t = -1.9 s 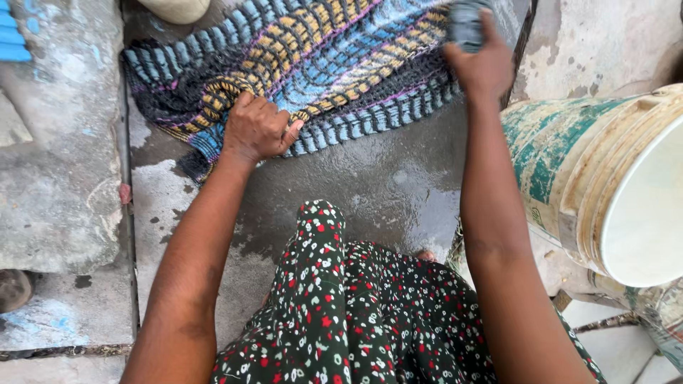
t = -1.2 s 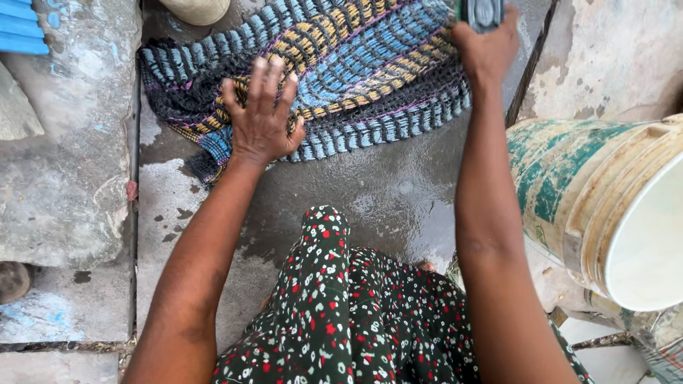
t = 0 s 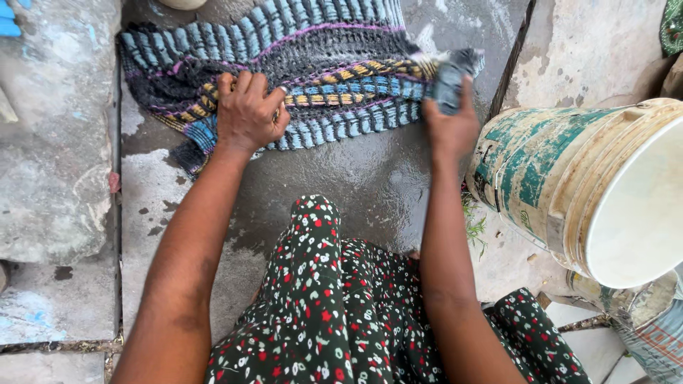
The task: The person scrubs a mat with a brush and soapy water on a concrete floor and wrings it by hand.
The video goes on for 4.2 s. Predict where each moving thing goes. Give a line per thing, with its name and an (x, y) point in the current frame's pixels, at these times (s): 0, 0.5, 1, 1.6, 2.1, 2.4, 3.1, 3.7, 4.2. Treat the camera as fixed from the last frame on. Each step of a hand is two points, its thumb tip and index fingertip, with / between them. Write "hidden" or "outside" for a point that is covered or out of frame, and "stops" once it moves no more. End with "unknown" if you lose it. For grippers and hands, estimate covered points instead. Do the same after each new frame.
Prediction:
striped knitted mat: (293, 77) (296, 75) (295, 73) (296, 78) (297, 72) (293, 60) (301, 120) outside outside
oval scrub brush: (452, 82) (376, 35) (387, 4) (439, 3) (432, 16) (421, 51) (438, 62) outside outside
left hand: (281, 104)/(276, 99) (280, 107)/(276, 99) (282, 108)/(277, 96) (282, 109)/(275, 101) (282, 105)/(277, 94) (275, 98)/(265, 88) (329, 62)/(310, 18) unknown
right hand: (423, 103)/(458, 75) (360, 68)/(390, 24) (369, 32)/outside (405, 30)/outside (405, 47)/(443, 2) (395, 72)/(437, 45) (414, 82)/(466, 64) outside outside

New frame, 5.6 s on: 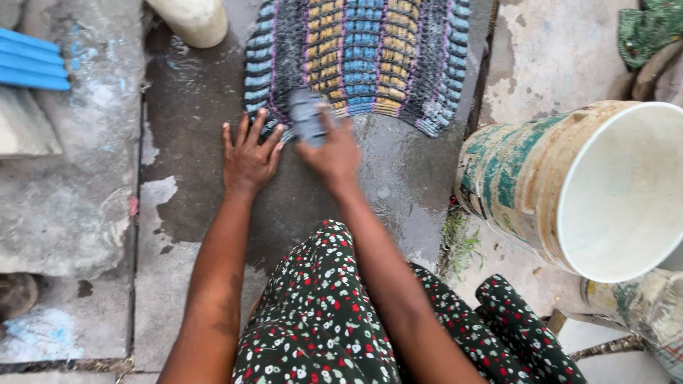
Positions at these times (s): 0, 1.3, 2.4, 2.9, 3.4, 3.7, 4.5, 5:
striped knitted mat: (357, 53) (349, 59) (361, 46) (370, 55) (345, 73) (350, 72) (349, 80) (335, 87)
oval scrub brush: (308, 115) (407, 79) (333, 60) (419, 138) (273, 129) (443, 77) (289, 93) (392, 54)
left hand: (281, 144)/(282, 125) (281, 150)/(281, 130) (282, 149)/(283, 128) (313, 80)/(314, 54) (254, 144)/(250, 145) (252, 147)/(251, 148) (245, 148)/(243, 151) (243, 146)/(241, 150)
right hand: (313, 143)/(337, 110) (387, 100)/(413, 83) (332, 85)/(348, 57) (400, 151)/(429, 130) (282, 155)/(296, 114) (418, 89)/(438, 78) (298, 115)/(319, 91) (361, 78)/(388, 69)

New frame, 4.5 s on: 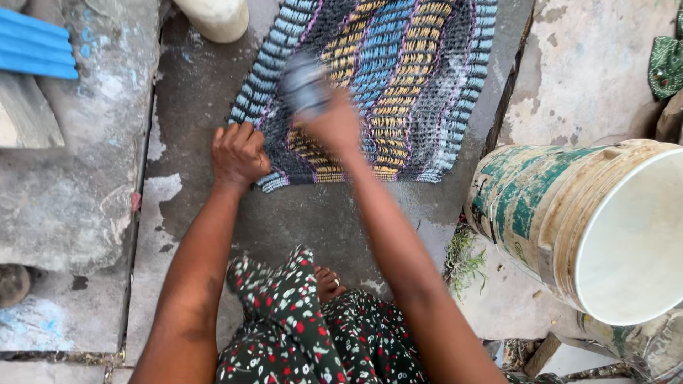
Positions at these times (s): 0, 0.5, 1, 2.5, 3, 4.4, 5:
striped knitted mat: (374, 85) (358, 91) (361, 90) (371, 110) (352, 119) (338, 130) (338, 144)
oval scrub brush: (305, 87) (417, 58) (452, 65) (323, 142) (450, 94) (390, 155) (390, 155)
left hand: (256, 146)/(254, 150) (255, 144)/(252, 148) (252, 145)/(253, 150) (260, 150)/(266, 129) (250, 158)/(260, 138) (236, 110)/(225, 107) (257, 105)/(255, 94)
right hand: (314, 116)/(338, 91) (385, 82)/(414, 75) (418, 83)/(456, 67) (311, 169)/(341, 140) (417, 107)/(453, 95) (450, 141)/(456, 134) (426, 86)/(427, 88)

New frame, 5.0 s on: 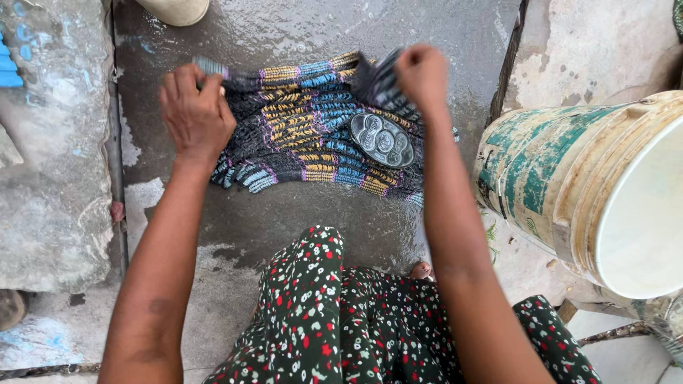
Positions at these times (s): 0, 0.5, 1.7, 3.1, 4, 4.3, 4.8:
striped knitted mat: (320, 126) (322, 97) (314, 108) (320, 136) (302, 165) (325, 135) (364, 154)
oval scrub brush: (382, 140) (361, 130) (320, 30) (99, 197) stops
left hand: (222, 92)/(219, 79) (243, 100)/(199, 55) (243, 99)/(193, 50) (261, 145)/(241, 102) (198, 83)/(199, 35) (266, 34)/(246, 12) (494, 58)/(489, 58)
right hand: (411, 50)/(413, 51) (357, 143)/(381, 99) (307, 61)/(326, 29) (391, 86)/(385, 57) (436, 89)/(451, 70) (451, 21)/outside (506, 43)/(482, 54)

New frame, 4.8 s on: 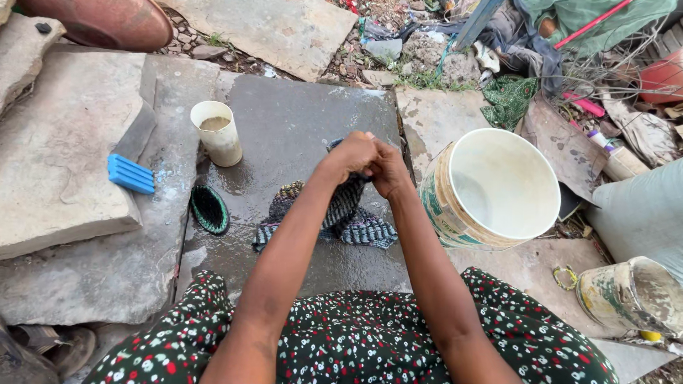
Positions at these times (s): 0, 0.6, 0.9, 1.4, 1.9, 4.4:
striped knitted mat: (336, 208) (343, 199) (359, 189) (351, 186) (354, 183) (385, 62)
left hand: (377, 147)/(380, 151) (357, 128)/(362, 108) (362, 161)/(373, 138) (341, 126)/(356, 121) (345, 146)/(340, 135) (349, 83)/(348, 82)
right hand: (371, 136)/(366, 144) (361, 159)/(363, 118) (409, 153)/(393, 121) (419, 163)/(405, 121) (425, 152)/(416, 114) (421, 38)/(407, 20)

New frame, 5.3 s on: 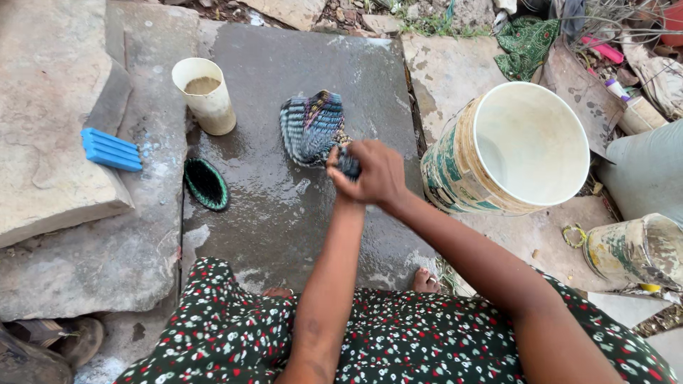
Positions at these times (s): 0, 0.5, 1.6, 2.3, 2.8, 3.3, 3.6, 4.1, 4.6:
striped knitted mat: (320, 133) (309, 140) (337, 140) (330, 169) (340, 172) (330, 167) (334, 166) (314, 153) (328, 145)
left hand: (333, 146)/(355, 141) (320, 145)/(329, 141) (412, 152)/(382, 150) (310, 135)/(327, 140) (326, 149)/(329, 151) (317, 143)/(321, 142) (332, 145)/(334, 147) (319, 135)/(324, 139) (354, 111)/(352, 133)
right hand: (336, 170)/(353, 155) (322, 183)/(332, 183) (376, 163)/(377, 160) (327, 204)/(339, 194) (334, 171)/(348, 181) (337, 174)/(345, 182) (353, 143)/(358, 157) (343, 150)/(346, 158) (348, 131)/(349, 112)

